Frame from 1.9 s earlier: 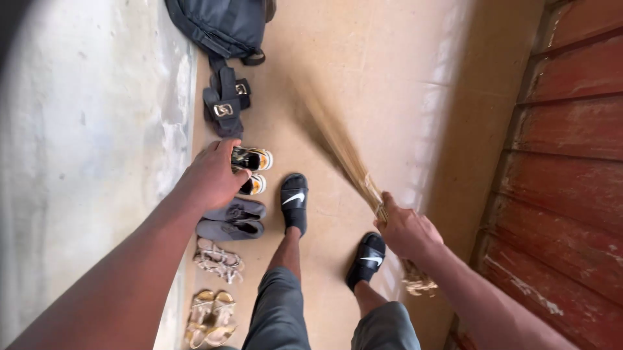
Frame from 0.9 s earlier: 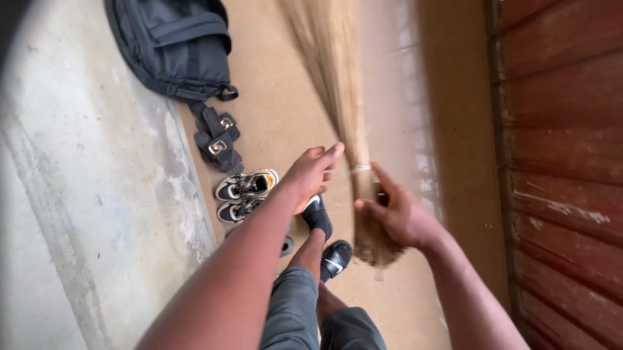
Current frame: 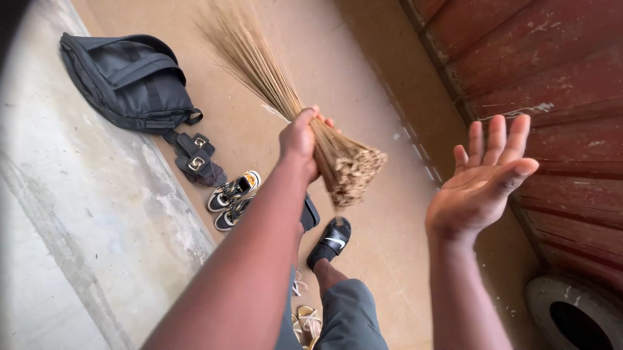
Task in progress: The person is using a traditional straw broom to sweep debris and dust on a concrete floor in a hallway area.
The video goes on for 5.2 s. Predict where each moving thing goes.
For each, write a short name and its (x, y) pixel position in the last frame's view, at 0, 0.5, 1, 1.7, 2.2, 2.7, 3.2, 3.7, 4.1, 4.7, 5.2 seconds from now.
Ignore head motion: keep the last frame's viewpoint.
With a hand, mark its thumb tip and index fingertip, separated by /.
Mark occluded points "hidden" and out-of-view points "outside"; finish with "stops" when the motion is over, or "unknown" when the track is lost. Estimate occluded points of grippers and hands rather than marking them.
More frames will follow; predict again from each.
straw broom: (290, 107) (298, 110) (428, 172) (341, 178) (403, 247) (382, 188) (359, 172) (425, 222) (437, 231) (431, 193) (424, 180)
left hand: (324, 106)/(326, 116) (340, 126)/(328, 134) (393, 186)/(378, 181) (268, 114)/(257, 84) (270, 101)/(261, 74) (269, 87)/(265, 61) (286, 88)/(283, 62) (313, 93)/(311, 67) (333, 97)/(332, 68) (361, 95)/(358, 67) (358, 88)/(354, 60)
right hand: (494, 158)/(495, 112) (424, 161)/(427, 136) (417, 238)/(415, 232) (343, 231)/(345, 216) (373, 257)/(370, 273) (347, 228)/(357, 232) (354, 219)/(358, 217) (411, 230)/(399, 240) (424, 265)/(420, 267) (428, 236)/(426, 228) (426, 211)/(424, 213)

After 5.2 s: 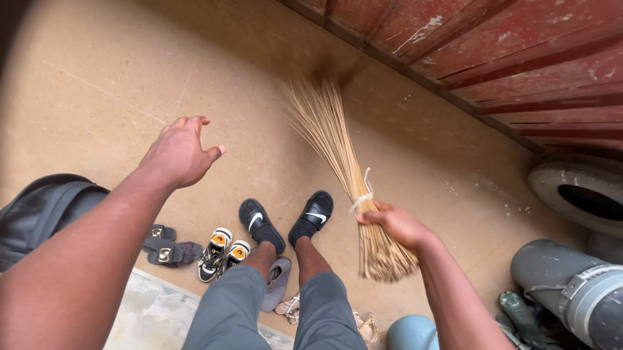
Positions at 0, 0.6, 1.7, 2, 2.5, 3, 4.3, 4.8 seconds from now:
straw broom: (352, 180) (347, 175) (241, 124) (261, 127) (273, 153) (166, 86) (203, 126) (178, 11)
left hand: (221, 151)/(202, 120) (202, 140)/(185, 110) (88, 125)/(72, 99) (73, 133)/(57, 107) (69, 141)/(52, 117) (58, 152)/(41, 132) (90, 161)/(62, 158) (114, 185)/(90, 188)
right hand: (365, 217)/(372, 208) (361, 231)/(374, 203) (241, 164)/(258, 160) (254, 161)/(264, 171) (259, 196)/(274, 195) (166, 134)/(192, 124) (264, 118)/(252, 98) (224, 17)/outside

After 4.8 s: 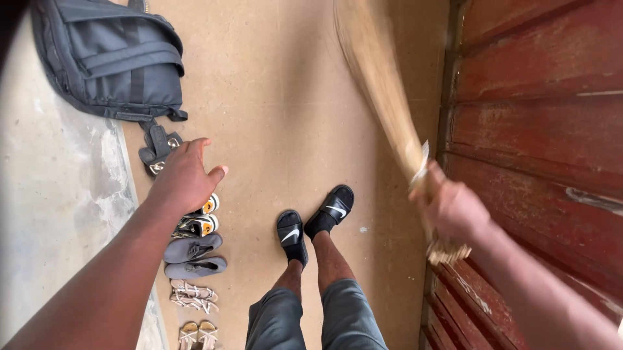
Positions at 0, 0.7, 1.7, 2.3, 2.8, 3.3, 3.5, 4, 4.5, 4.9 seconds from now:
straw broom: (403, 136) (374, 119) (260, 194) (249, 160) (250, 125) (255, 87) (329, 58) (303, 48) (225, 26) outside
left hand: (225, 169)/(204, 139) (198, 184)/(175, 158) (145, 162)/(122, 134) (100, 140)/(82, 115) (95, 119)/(76, 93) (100, 83)/(78, 58) (105, 59)/(83, 30) (111, 11)/outside outside outside
right hand: (421, 194)/(433, 170) (389, 169)/(403, 143) (298, 225)/(311, 208) (283, 197)/(297, 186) (284, 158)/(301, 141) (295, 129)/(306, 101) (352, 100)/(364, 107) (336, 83)/(340, 91) (252, 62)/(268, 66) (232, 2)/(255, 1)

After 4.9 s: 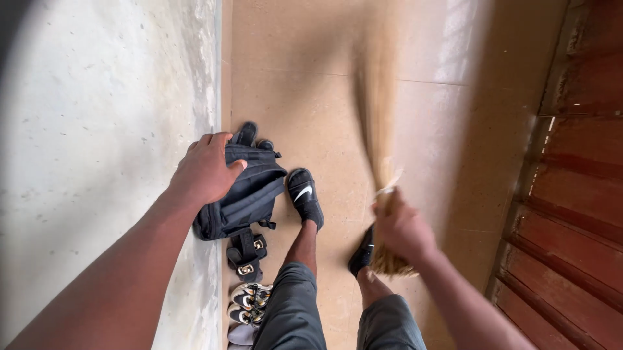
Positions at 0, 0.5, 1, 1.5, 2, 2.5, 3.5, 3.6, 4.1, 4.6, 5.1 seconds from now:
straw broom: (382, 151) (402, 144) (313, 140) (385, 148) (405, 199) (432, 255) (429, 289) (418, 274) (458, 259) (467, 215) (512, 207)
left hand: (242, 163)/(224, 135) (226, 144)/(211, 115) (227, 117)/(214, 88) (233, 119)/(220, 88) (266, 149)/(259, 112) (317, 169)/(319, 129) (367, 95)/(376, 60) (370, 90)/(379, 53) (380, 82)/(391, 46) (396, 99)/(406, 62) (451, 121)/(460, 81)
right hand: (383, 212)/(396, 203) (408, 180)/(415, 197) (335, 183)/(346, 184) (402, 213)/(414, 210) (415, 262)/(432, 241) (411, 318)/(407, 304) (400, 299)/(393, 296) (406, 274)/(388, 272) (424, 281)/(416, 276) (451, 240)/(442, 238) (507, 215)/(491, 213)

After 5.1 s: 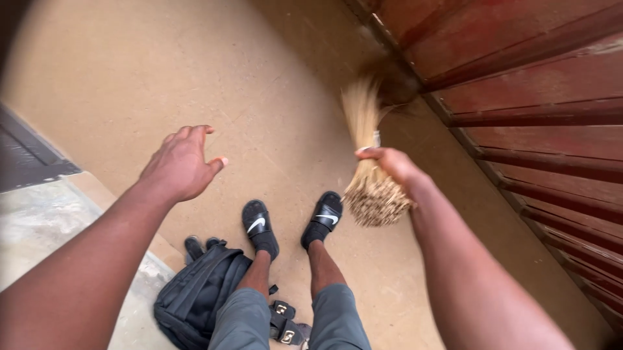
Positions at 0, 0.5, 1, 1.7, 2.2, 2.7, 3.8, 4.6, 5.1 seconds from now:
straw broom: (367, 141) (378, 133) (373, 132) (384, 183) (351, 164) (269, 146) (282, 174) (269, 119) (222, 219)
left hand: (223, 163)/(204, 128) (235, 155)/(219, 124) (226, 157)/(207, 127) (220, 159)/(199, 127) (158, 161)/(138, 129) (110, 182)/(91, 155) (102, 206)/(82, 185) (103, 236)/(75, 222) (82, 242)/(55, 230)
right hand: (364, 154)/(363, 157) (381, 154)/(376, 155) (375, 147)/(371, 154) (372, 217)/(372, 216) (340, 198)/(343, 197) (263, 161)/(271, 174) (313, 184)/(322, 166) (290, 152)/(301, 143) (260, 221)/(267, 210)

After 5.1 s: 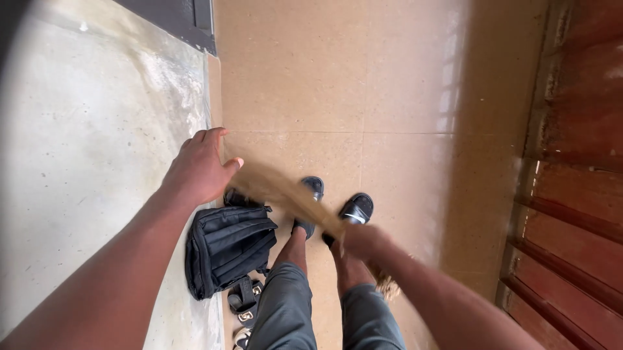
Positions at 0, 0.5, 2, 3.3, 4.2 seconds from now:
straw broom: (310, 209) (296, 190) (322, 94) (394, 39) outside
left hand: (238, 162)/(219, 129) (218, 152)/(200, 123) (168, 77)/(156, 51) outside outside
right hand: (343, 241)/(348, 233) (323, 233)/(333, 208) (313, 127)/(326, 140) (387, 61)/(392, 84) (289, 33)/(311, 20)

